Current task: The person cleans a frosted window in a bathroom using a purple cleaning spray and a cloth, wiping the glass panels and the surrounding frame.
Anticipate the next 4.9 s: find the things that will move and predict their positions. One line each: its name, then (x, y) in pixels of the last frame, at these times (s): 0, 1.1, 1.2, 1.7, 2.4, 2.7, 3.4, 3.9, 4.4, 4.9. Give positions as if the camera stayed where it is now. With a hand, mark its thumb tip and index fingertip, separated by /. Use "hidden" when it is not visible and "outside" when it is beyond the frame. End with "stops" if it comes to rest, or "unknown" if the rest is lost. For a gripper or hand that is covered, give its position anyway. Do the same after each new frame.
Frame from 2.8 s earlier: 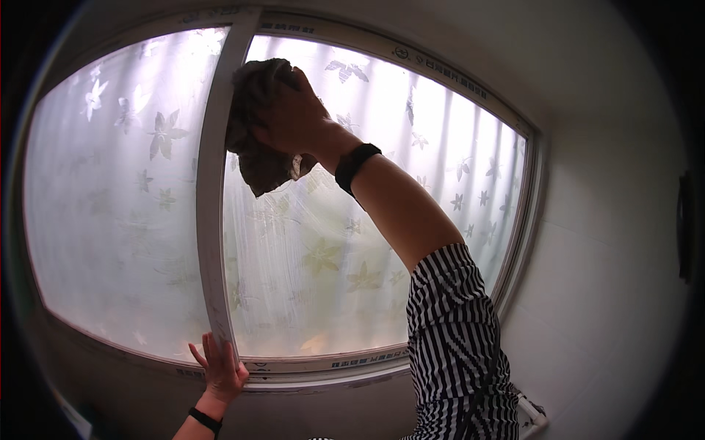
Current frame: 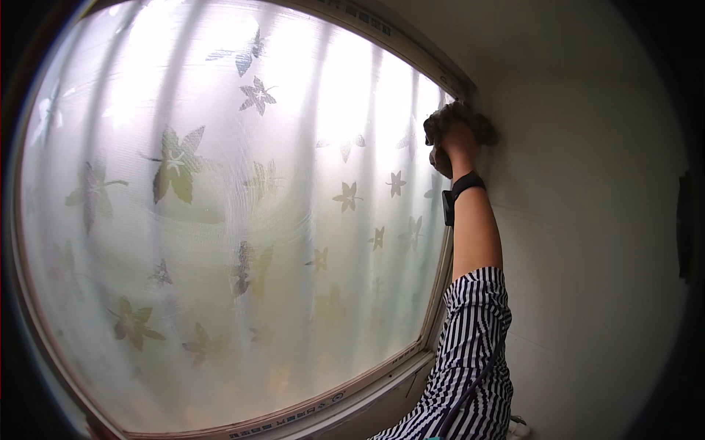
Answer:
gray-brown cleaning cloth: (452, 130) (456, 172) (451, 188) (407, 344) (316, 411) outside (364, 394) outside outside outside
left hand: (127, 439)/(98, 422) (138, 438)/(110, 425) (138, 439)/(110, 426) outside/(111, 431) outside outside outside unknown
right hand: (437, 125)/(440, 127) (432, 189)/(436, 174) (432, 200)/(437, 186) (407, 338)/(408, 332) (302, 408)/(313, 401) outside (356, 388)/(362, 384) outside outside outside

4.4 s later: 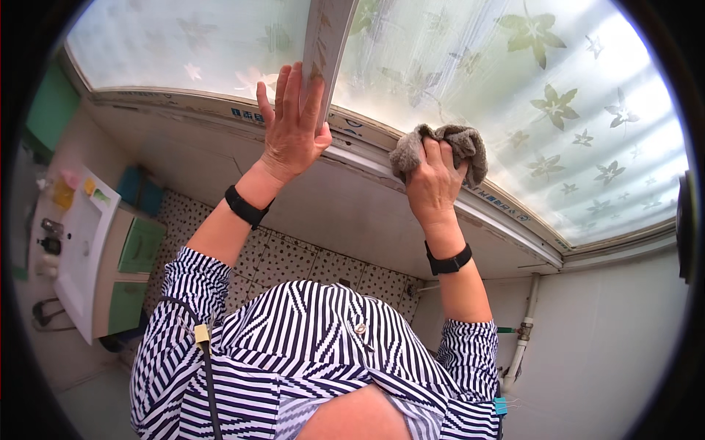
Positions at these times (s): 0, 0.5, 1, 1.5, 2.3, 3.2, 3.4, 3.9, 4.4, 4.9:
gray-brown cleaning cloth: (439, 152) (417, 132) (427, 142) (535, 225) (491, 160) hidden hidden (399, 96) hidden hidden
left hand: (325, 124)/(323, 77) (299, 118)/(322, 78) (335, 130)/(346, 97) (357, 132)/(366, 102) (350, 164)/(368, 136) (344, 118)/(347, 68) (333, 117)/(333, 69) (331, 128)/(334, 82) (330, 126)/(329, 84) (346, 116)/(343, 71)
right hand: (415, 158)/(416, 138) (398, 147)/(395, 132) (414, 149)/(416, 140) (532, 217)/(541, 208) (467, 159)/(464, 139) unknown

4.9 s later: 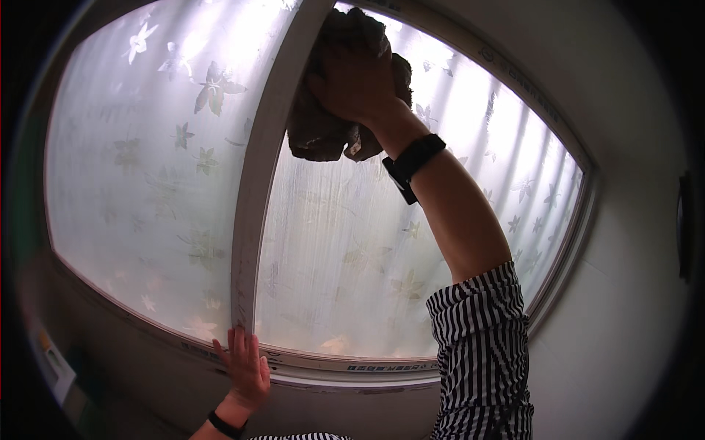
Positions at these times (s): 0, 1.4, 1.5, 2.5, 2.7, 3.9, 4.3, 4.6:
gray-brown cleaning cloth: (346, 88) (507, 180) (516, 185) (468, 334) (485, 291) (552, 249) (514, 328) (509, 329)
left hand: (263, 362)/(253, 336) (288, 354)/(279, 331) (289, 353)/(280, 330) (342, 377)/(346, 357) (350, 378)/(359, 360) (358, 371)/(362, 356) (351, 375)/(361, 359) (353, 374)/(361, 359)
right hand: (313, 74)/(319, 50) (496, 162)/(510, 143) (505, 164)/(519, 147) (455, 327)/(473, 309) (470, 292)/(484, 270) (549, 237)/(552, 232) (506, 330)/(509, 320) (519, 314)/(519, 318)

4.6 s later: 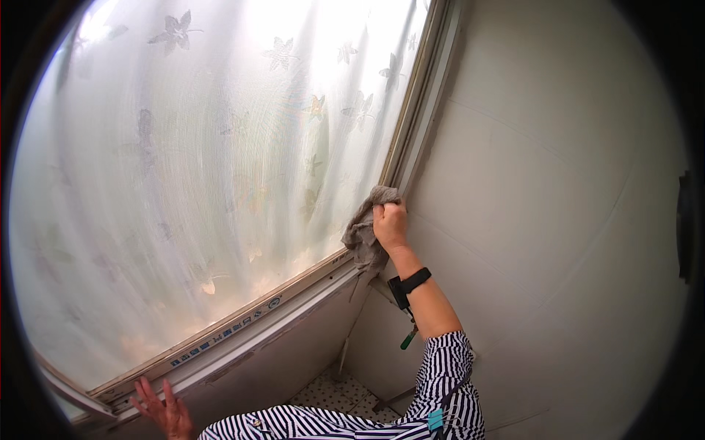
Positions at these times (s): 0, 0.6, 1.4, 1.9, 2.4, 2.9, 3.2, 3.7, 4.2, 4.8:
gray-brown cleaning cloth: (370, 229) (415, 66) (367, 238) (412, 143) (384, 222) (381, 224) (385, 203) (404, 91) (459, 246) (455, 311)
right hand: (378, 201)/(382, 207) (416, 48)/(419, 50) (365, 231)/(371, 224) (414, 131)/(421, 130) (386, 218)/(394, 204) (387, 210)/(393, 203) (400, 183)/(404, 176) (417, 73)/(425, 69) (476, 234)/(479, 230) (475, 298)/(475, 295)

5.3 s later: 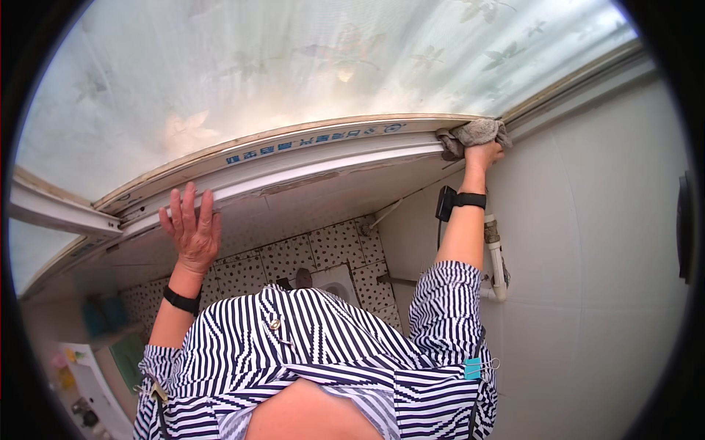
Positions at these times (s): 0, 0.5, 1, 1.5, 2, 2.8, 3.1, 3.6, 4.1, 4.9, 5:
gray-brown cleaning cloth: (474, 135) (318, 159) (377, 106) hidden hidden hidden hidden hidden hidden hidden hidden
left hand: (214, 210)/(210, 187) (202, 229)/(202, 208) (91, 251)/(60, 245) (92, 232)/(59, 229) (89, 259)/(55, 262) (81, 260)/(57, 248) (82, 253)/(57, 243) (72, 285)/(53, 278) (114, 394)/(104, 402) unknown
right hand: (473, 129)/(488, 131) (335, 151)/(349, 153) (346, 120)/(367, 82) unknown

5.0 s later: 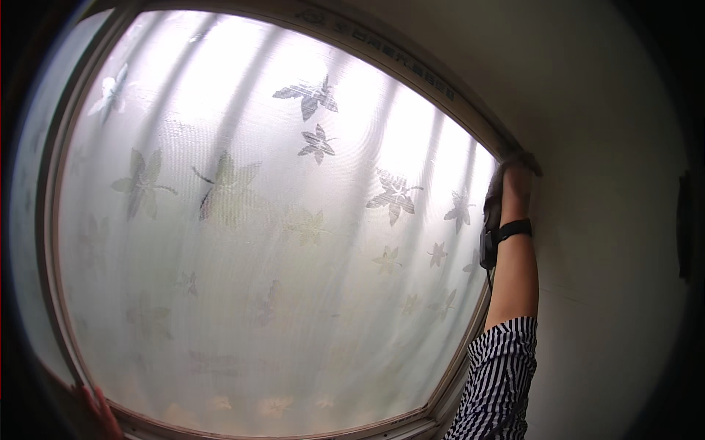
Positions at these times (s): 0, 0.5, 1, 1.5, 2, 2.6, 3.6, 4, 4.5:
gray-brown cleaning cloth: (499, 192) (463, 178) (215, 79) (90, 84) hidden hidden hidden hidden hidden
left hand: (98, 404)/(89, 387) (94, 410)/(85, 393) (86, 413)/(77, 395) unknown
right hand: (507, 160)/(509, 160) (468, 123)/(474, 129) (215, 4)/(233, 9) (101, 18)/(116, 5) unknown

